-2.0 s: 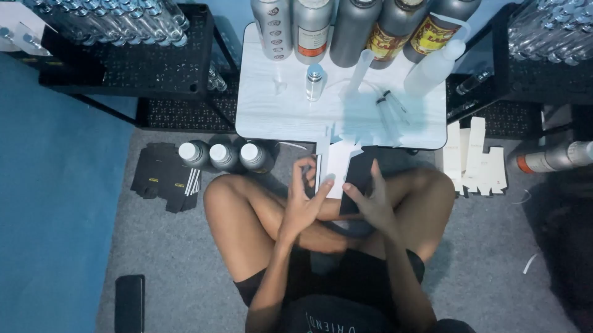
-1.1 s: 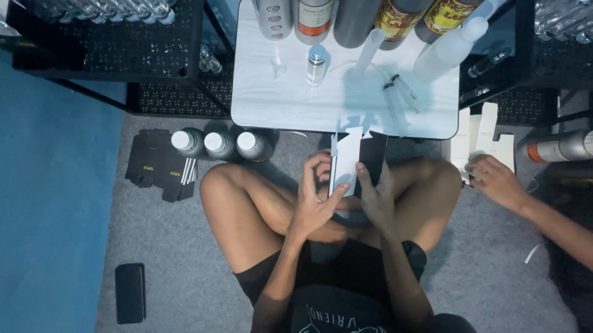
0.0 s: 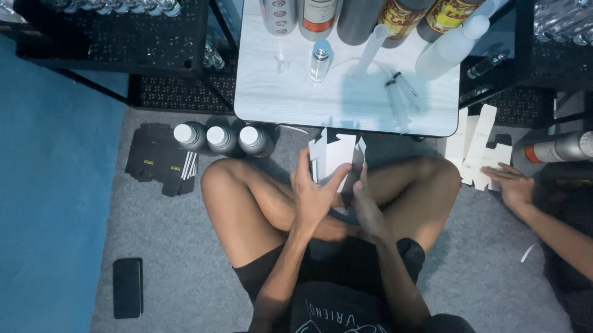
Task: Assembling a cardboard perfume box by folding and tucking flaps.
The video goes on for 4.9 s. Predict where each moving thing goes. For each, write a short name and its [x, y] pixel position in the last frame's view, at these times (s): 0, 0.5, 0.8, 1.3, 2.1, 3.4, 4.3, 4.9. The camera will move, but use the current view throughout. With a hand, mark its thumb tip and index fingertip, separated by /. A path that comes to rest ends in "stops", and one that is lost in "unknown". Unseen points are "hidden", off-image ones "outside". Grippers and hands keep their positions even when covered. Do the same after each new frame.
black cardboard perfume box: [337, 163] [352, 168] [351, 166] [348, 169] [347, 164] [345, 171] [333, 144] [341, 154]
left hand: [354, 167]/[324, 147] [349, 177]/[342, 153] [347, 186]/[341, 151] [335, 171]/[329, 151] [335, 170]/[329, 136] [343, 172]/[340, 165] [330, 157]/[304, 139] [332, 145]/[329, 147]
right hand: [355, 180]/[359, 153] [347, 176]/[356, 156] [345, 177]/[353, 157] [363, 168]/[379, 142] [380, 167]/[365, 150] [379, 170]/[356, 157] [349, 173]/[358, 158] [345, 160]/[354, 155]

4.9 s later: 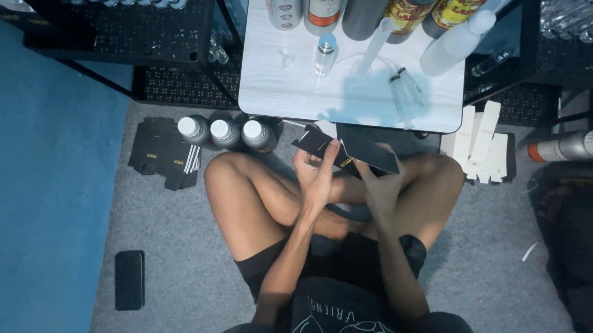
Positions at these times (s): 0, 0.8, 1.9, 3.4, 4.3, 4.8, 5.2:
black cardboard perfume box: [347, 150] [349, 147] [343, 138] [352, 162] [365, 179] [355, 169] [351, 197]
left hand: [338, 141]/[335, 143] [334, 127]/[335, 145] [347, 149]/[306, 102] [336, 152]/[341, 138] [348, 153]/[364, 147] [355, 160]/[354, 162] [342, 177]/[338, 180]
right hand: [350, 156]/[360, 152] [351, 154]/[361, 177] [353, 167]/[392, 135] [340, 140]/[348, 135] [365, 153]/[371, 153] [362, 158]/[361, 158] [349, 178]/[344, 179]

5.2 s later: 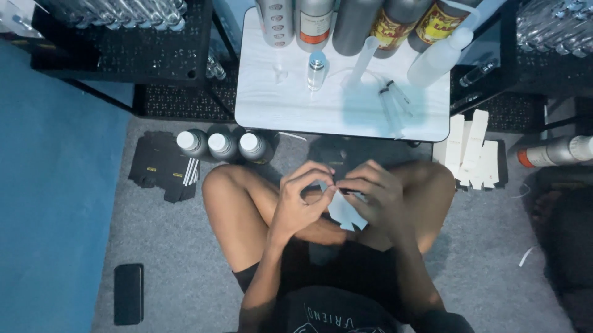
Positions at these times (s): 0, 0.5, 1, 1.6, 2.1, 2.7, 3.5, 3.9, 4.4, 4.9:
black cardboard perfume box: [345, 203] [336, 206] [336, 207] [341, 199] [356, 156] [356, 157] [359, 150] [361, 156] [358, 158] [364, 157]
white adhesive backing strip: hidden hidden hidden hidden hidden hidden hidden hidden [303, 124] [260, 119]
left hand: [335, 184]/[332, 188] [327, 197]/[323, 196] [326, 198]/[324, 199] [333, 182]/[335, 186] [352, 140]/[349, 141] [351, 139]/[352, 143] [355, 134]/[358, 135] [351, 135]/[356, 135] [302, 120]/[305, 128] [232, 115]/[231, 121]
right hand: [342, 185]/[337, 186] [333, 198]/[330, 198] [332, 201]/[330, 200] [339, 185]/[340, 181] [363, 134]/[364, 133] [362, 137]/[364, 135] [364, 134]/[365, 131] [367, 132]/[370, 132] [388, 127]/[394, 130] [408, 127]/[415, 129]

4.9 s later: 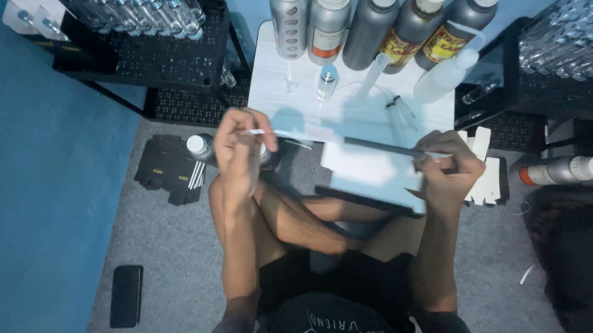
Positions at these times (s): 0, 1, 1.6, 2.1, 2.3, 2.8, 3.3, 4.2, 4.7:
black cardboard perfume box: [372, 174] [359, 161] [357, 170] [363, 176] [360, 177] [355, 176] [353, 175] stops
white adhesive backing strip: [278, 133] [299, 148] hidden hidden hidden hidden hidden hidden hidden
left hand: [253, 128]/[251, 134] [310, 150]/[299, 137] [331, 195]/[312, 165] [349, 194]/[335, 163] [352, 190]/[336, 157] [347, 183]/[316, 144] [348, 183]/[334, 165] [344, 176]/[330, 163] [342, 171]/[329, 158]
right hand: [415, 147]/[422, 149] [395, 155]/[404, 154] [394, 158]/[399, 155] [400, 174]/[407, 173] [393, 180]/[398, 178] [390, 182]/[394, 182] [392, 188]/[392, 185] [389, 189]/[387, 184] [385, 190]/[387, 185]

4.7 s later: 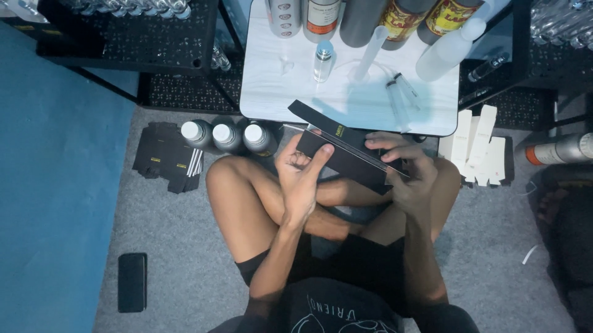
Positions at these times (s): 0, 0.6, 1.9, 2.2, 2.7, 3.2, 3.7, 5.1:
left hand: [336, 147]/[322, 134] [333, 142]/[322, 136] [325, 138]/[317, 134] [324, 138]/[317, 135] [325, 137]/[318, 133] [324, 136]/[316, 133] [323, 136]/[316, 130] [315, 135]/[306, 131]

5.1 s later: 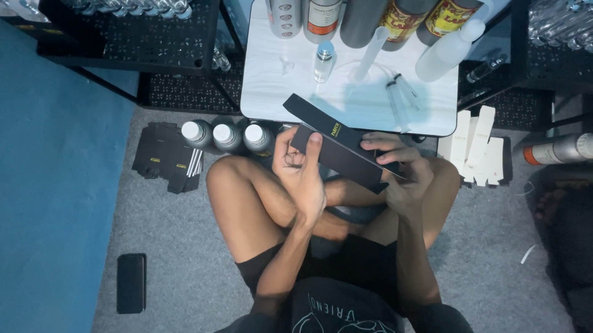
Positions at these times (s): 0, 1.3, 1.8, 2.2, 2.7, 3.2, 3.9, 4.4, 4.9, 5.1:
right hand: [374, 170]/[378, 161] [380, 167]/[380, 155] [384, 165]/[382, 157] [368, 186]/[430, 148] [370, 159]/[396, 155] [370, 152]/[382, 154] [369, 147]/[391, 142] [376, 147]/[394, 142] [380, 143]/[397, 139] [382, 143]/[395, 138]

